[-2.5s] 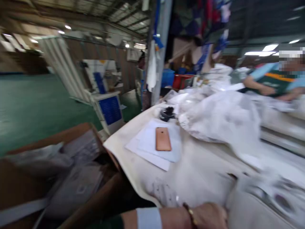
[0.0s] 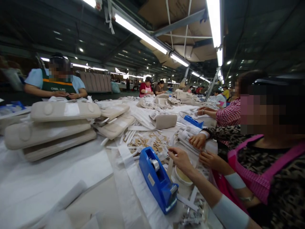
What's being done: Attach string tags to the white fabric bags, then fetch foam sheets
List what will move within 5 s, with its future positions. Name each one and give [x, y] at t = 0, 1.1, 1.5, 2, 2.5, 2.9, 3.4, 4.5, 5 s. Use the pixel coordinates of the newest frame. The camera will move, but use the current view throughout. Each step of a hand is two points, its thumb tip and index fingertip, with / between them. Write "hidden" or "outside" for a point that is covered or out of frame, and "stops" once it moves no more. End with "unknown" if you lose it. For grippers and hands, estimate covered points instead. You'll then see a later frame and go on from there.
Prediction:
brown string tag: hidden [131, 166] outside outside outside outside outside hidden hidden
right hand: [168, 155]/[166, 154] [130, 155]/[134, 154] outside outside outside outside/[114, 226] outside outside outside

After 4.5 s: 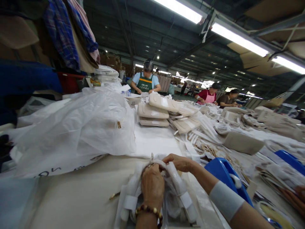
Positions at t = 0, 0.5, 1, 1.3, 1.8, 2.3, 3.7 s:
brown string tag: hidden hidden [181, 172] [174, 155] [159, 160] [166, 171] hidden
left hand: [156, 169]/[161, 169] [160, 164]/[162, 169] [164, 163]/[164, 167] [163, 160]/[162, 154] [160, 159]/[154, 151] [165, 163]/[162, 153] [167, 167]/[169, 165]
right hand: [162, 169]/[159, 172] [168, 177]/[164, 174] [173, 170]/[172, 170] [178, 157]/[173, 154] [165, 160]/[157, 159] [165, 158]/[158, 159] unknown

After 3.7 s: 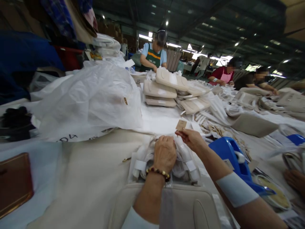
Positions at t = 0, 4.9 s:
off-white handbag with wrapped handles: [169, 200] [190, 174]
left hand: [173, 141]/[176, 139] [185, 166]/[188, 151]

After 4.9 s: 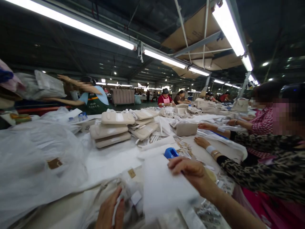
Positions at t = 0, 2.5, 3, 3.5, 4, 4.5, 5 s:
off-white handbag with wrapped handles: [125, 210] outside stops
white foam sheet: [164, 186] hidden hidden hidden outside outside outside
right hand: [178, 174]/[174, 176] outside unknown

